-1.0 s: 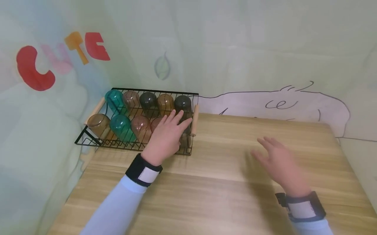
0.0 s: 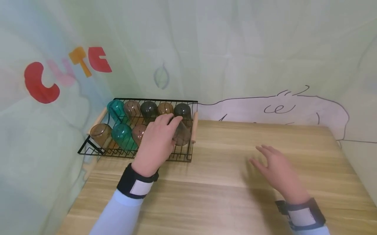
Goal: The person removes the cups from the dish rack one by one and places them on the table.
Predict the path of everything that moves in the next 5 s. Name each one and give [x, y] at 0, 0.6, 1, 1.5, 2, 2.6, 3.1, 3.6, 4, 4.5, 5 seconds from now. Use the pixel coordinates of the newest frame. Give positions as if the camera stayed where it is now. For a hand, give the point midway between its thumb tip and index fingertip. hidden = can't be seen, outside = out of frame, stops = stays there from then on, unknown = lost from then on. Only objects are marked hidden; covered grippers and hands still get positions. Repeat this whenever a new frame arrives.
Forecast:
dark gray translucent cup: [180, 133] [199, 126] [223, 132] [225, 136] [224, 138] [245, 127] [302, 115] [324, 123] [324, 131] stops
left hand: [170, 129] [187, 126] [206, 134] [212, 141] [214, 144] [205, 133] [185, 129] [179, 133] [178, 135] stops
right hand: [244, 151] [243, 141] [228, 140] [223, 136] [219, 139] [240, 126] [295, 114] [317, 120] [317, 128] stops

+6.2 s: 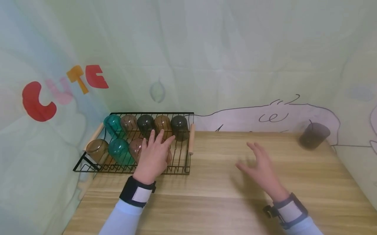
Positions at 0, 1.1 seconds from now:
pink translucent cup: [166, 155] [170, 141]
left hand: [163, 147] [158, 137]

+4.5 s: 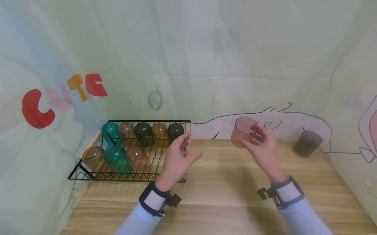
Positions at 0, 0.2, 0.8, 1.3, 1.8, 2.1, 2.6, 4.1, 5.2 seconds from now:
pink translucent cup: [243, 133] [259, 129] [282, 139] [284, 142] stops
pink translucent cup: [138, 159] [138, 159] [138, 159] [138, 159] [138, 159] [138, 159] hidden [140, 160] [172, 138]
left hand: [190, 142] [180, 140] [171, 147] [171, 150] [172, 151] [171, 150] [149, 139] [138, 153] [164, 140]
right hand: [238, 132] [253, 129] [276, 136] [277, 140] [278, 141] [277, 142] [285, 145] [228, 165] [226, 153]

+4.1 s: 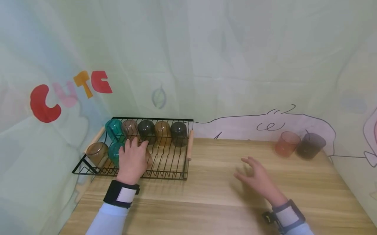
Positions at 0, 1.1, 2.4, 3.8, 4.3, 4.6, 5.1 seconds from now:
pink translucent cup: [143, 157] [176, 136] [208, 145] [218, 149] [217, 149] [218, 148] [240, 137]
left hand: [142, 150] [167, 138] [199, 146] [209, 154] [209, 154] [207, 152] [186, 143]
right hand: [230, 165] [229, 152] [216, 149] [214, 146] [214, 146] [216, 145] [236, 135]

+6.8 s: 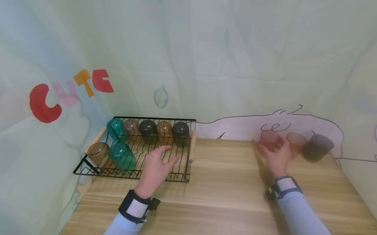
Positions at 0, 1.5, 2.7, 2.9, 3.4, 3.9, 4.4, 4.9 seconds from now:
teal translucent cup: [123, 156] hidden [123, 153] [126, 153] [139, 148] [166, 141] [196, 144] [208, 148]
left hand: [169, 151] [131, 146] [126, 153] [126, 152] [136, 142] [158, 137] [185, 140] [196, 143]
right hand: [262, 139] [242, 153] [221, 167] unknown

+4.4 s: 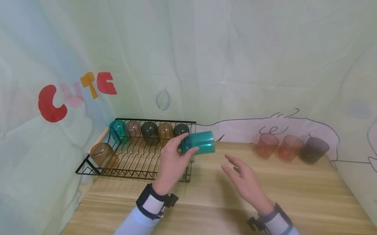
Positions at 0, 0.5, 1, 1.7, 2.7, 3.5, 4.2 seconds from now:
teal translucent cup: [197, 144] [209, 147] [213, 149] [217, 152] [219, 151] [240, 139] [243, 141]
left hand: [187, 140] [197, 143] [202, 148] [210, 155] [211, 154] [185, 145] [179, 147]
right hand: [217, 158] [215, 156] [218, 151] [216, 149] [215, 149] [234, 138] [237, 140]

